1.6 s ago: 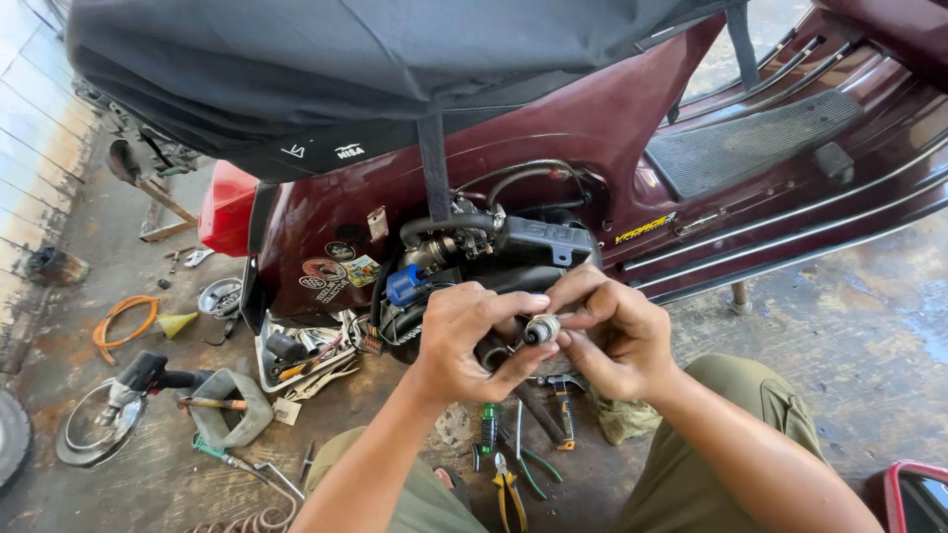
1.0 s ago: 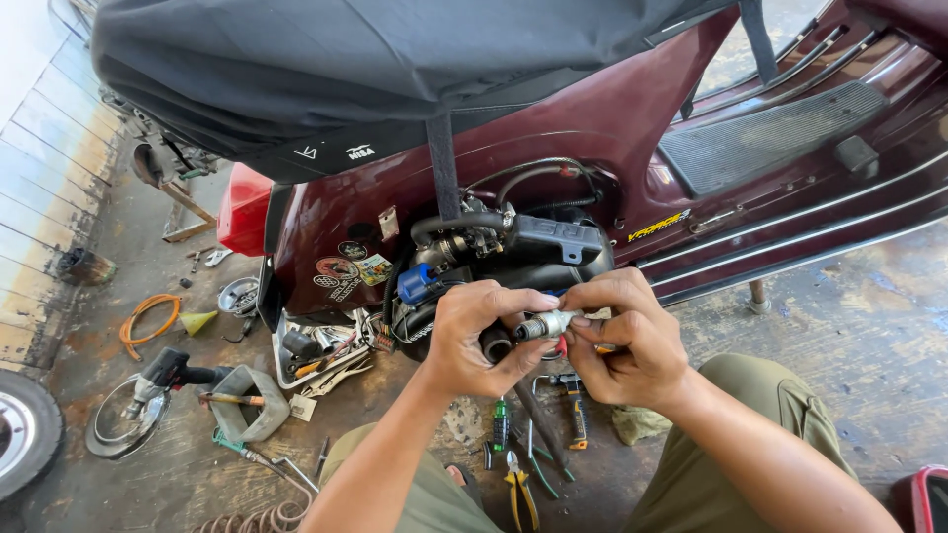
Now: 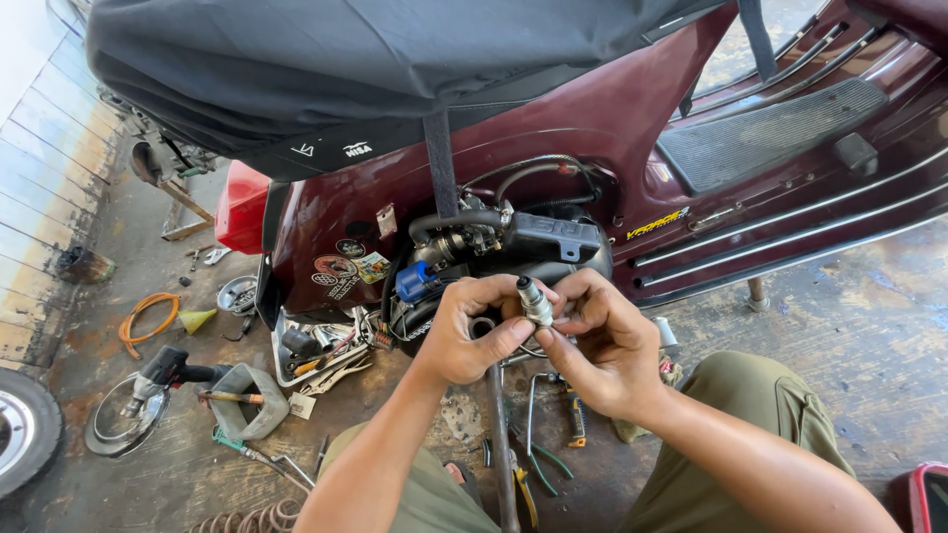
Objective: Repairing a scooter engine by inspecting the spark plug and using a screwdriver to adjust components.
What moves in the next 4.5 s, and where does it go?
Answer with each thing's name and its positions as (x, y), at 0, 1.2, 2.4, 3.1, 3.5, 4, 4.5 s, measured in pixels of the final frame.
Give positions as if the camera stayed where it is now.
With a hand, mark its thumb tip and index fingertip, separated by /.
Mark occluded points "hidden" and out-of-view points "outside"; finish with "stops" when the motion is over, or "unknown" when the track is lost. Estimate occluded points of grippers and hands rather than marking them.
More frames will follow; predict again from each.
spark plug: (535, 302) (537, 317) (535, 300) (535, 308) (534, 306) (616, 211) (612, 206)
L-shaped metal socket wrench: (498, 422) (492, 428) (495, 415) (491, 417) (493, 417) (511, 385) (520, 389)
left hand: (532, 326)/(543, 303) (529, 339)/(550, 311) (532, 316)/(548, 293) (525, 326)/(545, 302) (527, 324)/(544, 297) (507, 298)/(515, 284) (516, 306)/(519, 262)
right hand: (538, 328)/(561, 334) (532, 340)/(557, 347) (535, 329)/(544, 314) (530, 331)/(545, 316) (530, 330)/(544, 317) (614, 234)/(618, 225) (606, 228)/(607, 216)

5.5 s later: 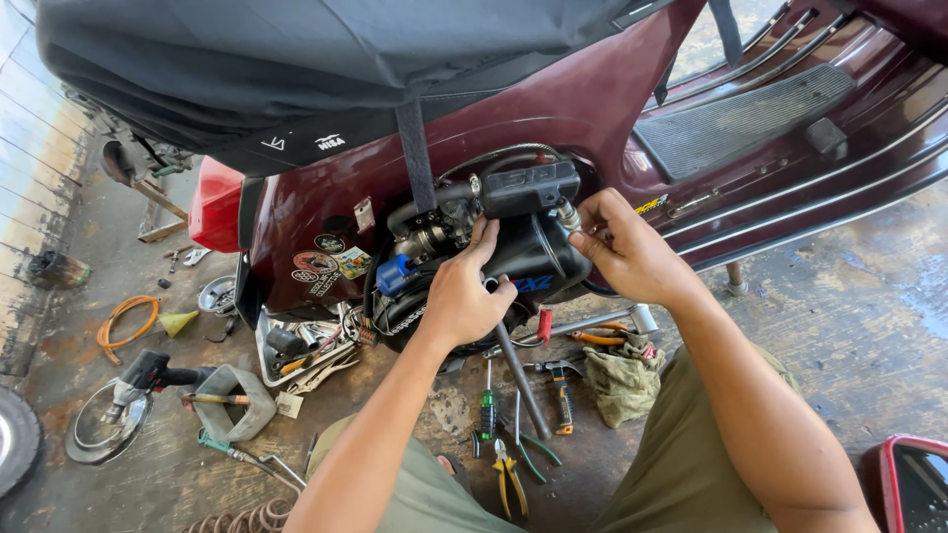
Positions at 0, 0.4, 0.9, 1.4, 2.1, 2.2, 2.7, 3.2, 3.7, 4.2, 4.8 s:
spark plug: (569, 216) (559, 221) (556, 226) (553, 229) (549, 230) (549, 230) (607, 216) (594, 203) (578, 209) (585, 205) hidden
right hand: (570, 244)/(582, 230) (565, 247)/(570, 232) (562, 251)/(567, 235) (558, 254)/(562, 239) (557, 256)/(562, 242) (558, 256)/(561, 244) (624, 226)/(626, 212) (608, 207)/(608, 195) (586, 214)/(583, 203) (602, 207)/(596, 197) (582, 216)/(579, 207)

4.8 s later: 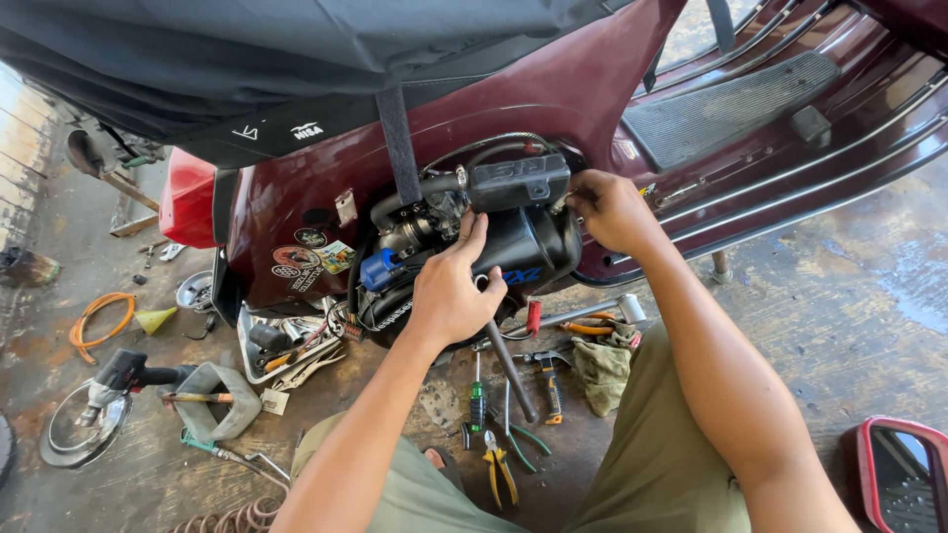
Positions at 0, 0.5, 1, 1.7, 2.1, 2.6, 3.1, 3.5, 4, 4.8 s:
black plastic air intake box: (518, 182) (520, 183) (519, 189) (520, 194) (521, 203) (520, 193) (519, 196) (521, 193) (521, 199) (515, 193)
left hand: (495, 279)/(485, 216) (495, 279)/(486, 218) (494, 282)/(483, 222) (491, 280)/(483, 223) (490, 286)/(491, 236) (488, 280)/(494, 230) (489, 282)/(493, 238) (490, 278)/(497, 239) (492, 278)/(499, 245) (494, 283)/(503, 261)

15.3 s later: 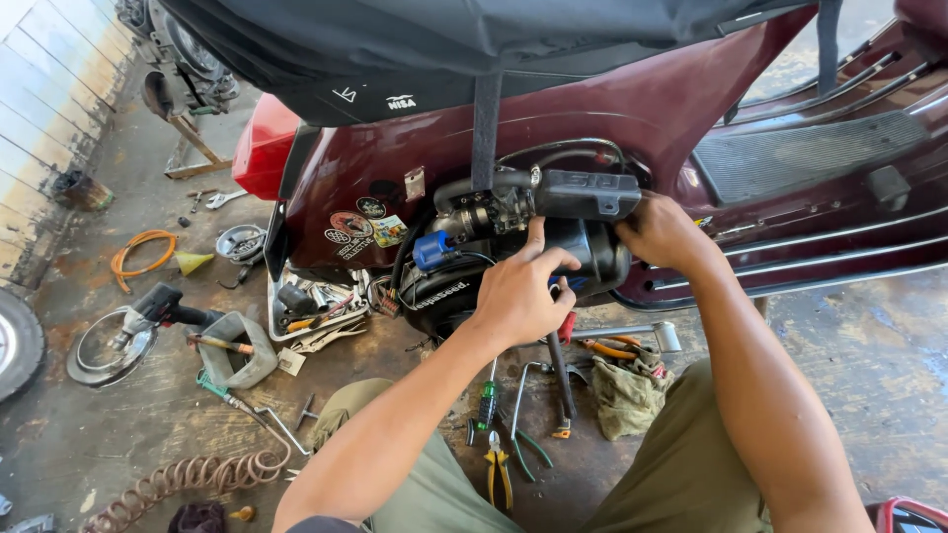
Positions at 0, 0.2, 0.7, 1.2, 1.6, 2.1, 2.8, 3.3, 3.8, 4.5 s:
L-shaped metal socket wrench: (557, 352) (556, 352) (557, 351) (557, 351) (557, 352) (560, 354) (561, 354) (561, 355) (565, 357) (623, 285)
left hand: (560, 290)/(569, 274) (558, 289)/(569, 274) (560, 288)/(572, 271) (562, 287)/(572, 272) (562, 286)/(573, 272) (563, 289)/(572, 273) (563, 290)/(574, 274) (563, 290)/(573, 276) (567, 294)/(574, 279) (654, 287)/(636, 269)
right hand: (616, 231)/(632, 224) (614, 229)/(630, 217) (611, 230)/(627, 219) (612, 227)/(627, 219) (615, 228)/(630, 221) (612, 226)/(628, 219) (617, 228)/(629, 222) (617, 229)/(628, 223) (624, 231)/(628, 220) (650, 325)/(629, 294)

